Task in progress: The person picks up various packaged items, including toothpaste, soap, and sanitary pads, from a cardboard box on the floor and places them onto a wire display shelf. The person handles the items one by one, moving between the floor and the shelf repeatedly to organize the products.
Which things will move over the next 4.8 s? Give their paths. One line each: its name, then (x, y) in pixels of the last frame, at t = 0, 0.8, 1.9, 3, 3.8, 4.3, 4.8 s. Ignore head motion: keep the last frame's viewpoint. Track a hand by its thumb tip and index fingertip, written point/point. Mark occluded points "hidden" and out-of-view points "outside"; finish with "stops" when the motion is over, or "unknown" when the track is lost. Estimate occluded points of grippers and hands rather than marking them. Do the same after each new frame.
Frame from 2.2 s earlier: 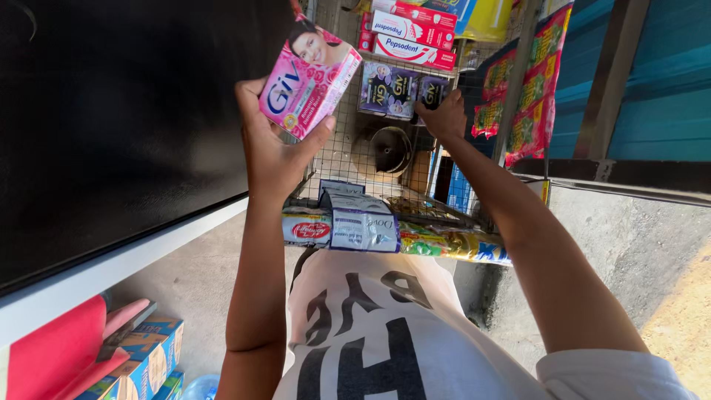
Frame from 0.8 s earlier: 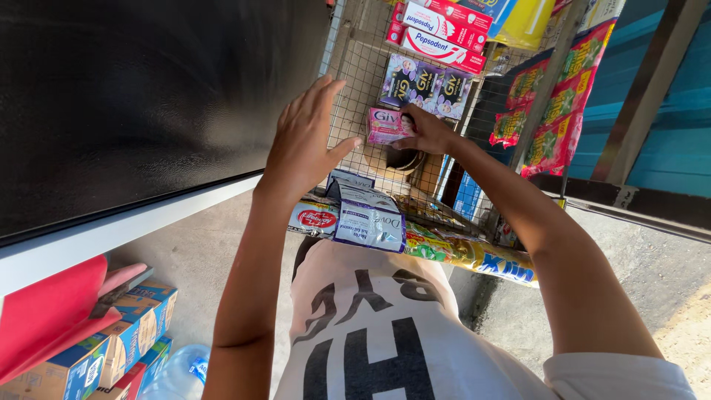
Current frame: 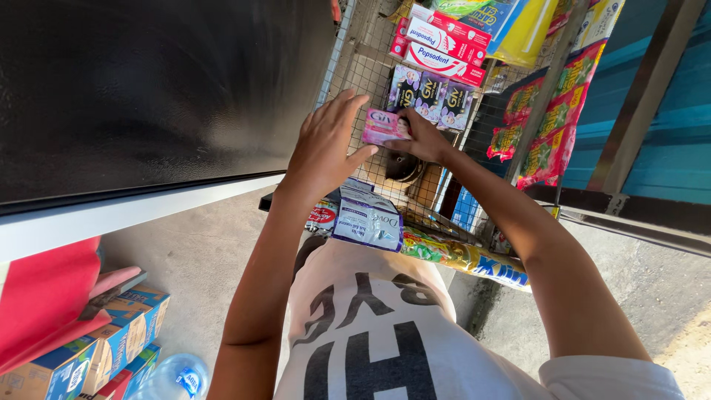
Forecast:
pink Giv soap box: (386, 128) (362, 86) stops
left hand: (373, 151)/(362, 95) (364, 144)/(351, 97) outside outside outside outside outside
right hand: (387, 146)/(398, 119) (397, 75)/(360, 66) outside outside outside outside outside

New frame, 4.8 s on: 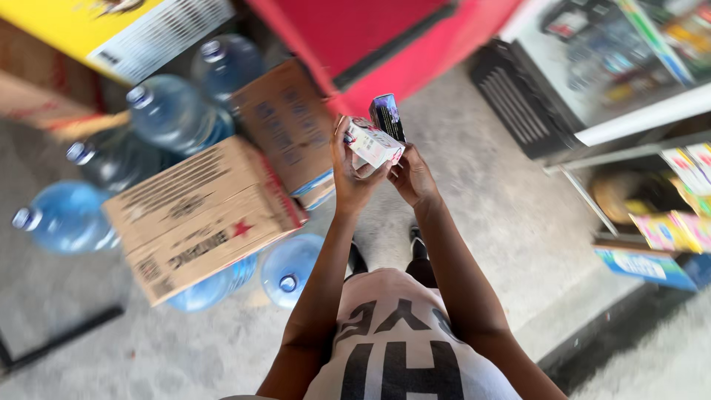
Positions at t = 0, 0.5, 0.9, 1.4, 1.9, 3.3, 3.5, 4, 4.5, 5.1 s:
white Giv soap box: (372, 144) (672, 176) outside outside outside outside outside hidden hidden hidden
purple and black Giv soap box: (388, 119) (629, 145) outside outside outside outside outside hidden hidden hidden
left hand: (388, 163)/(342, 120) (596, 190)/(557, 140) outside outside outside outside outside outside outside (456, 369)/(437, 380)
right hand: (406, 144)/(397, 144) (613, 177)/(609, 174) outside outside outside outside outside outside unknown

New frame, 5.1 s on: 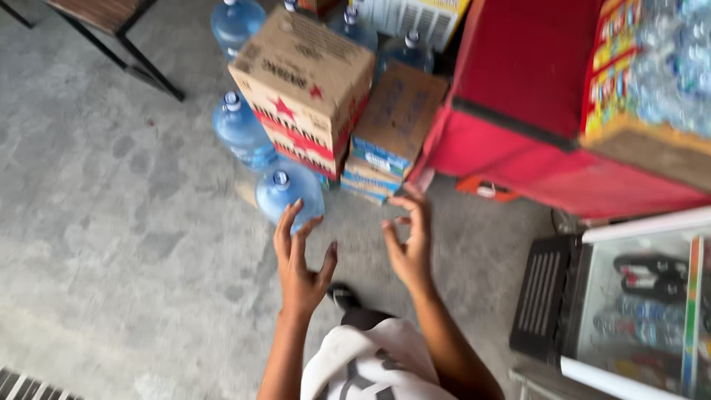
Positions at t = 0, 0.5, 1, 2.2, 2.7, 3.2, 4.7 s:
left hand: (331, 245)/(318, 221) (163, 133)/(143, 108) (93, 22)/(87, 1) outside outside outside outside
right hand: (386, 220)/(394, 200) (192, 105)/(190, 86) (158, 23)/(159, 6) outside outside outside outside

